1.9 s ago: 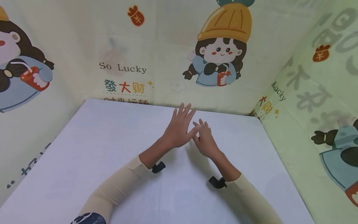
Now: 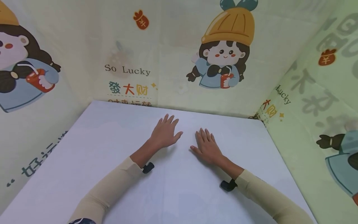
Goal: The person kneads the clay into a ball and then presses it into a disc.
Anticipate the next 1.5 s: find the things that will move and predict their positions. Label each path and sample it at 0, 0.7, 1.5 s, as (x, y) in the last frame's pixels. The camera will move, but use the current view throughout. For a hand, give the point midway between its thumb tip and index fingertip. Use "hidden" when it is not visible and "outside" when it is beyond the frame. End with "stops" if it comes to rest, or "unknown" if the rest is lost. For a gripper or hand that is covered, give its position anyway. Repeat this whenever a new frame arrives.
left hand: (179, 126) (165, 124) (148, 125)

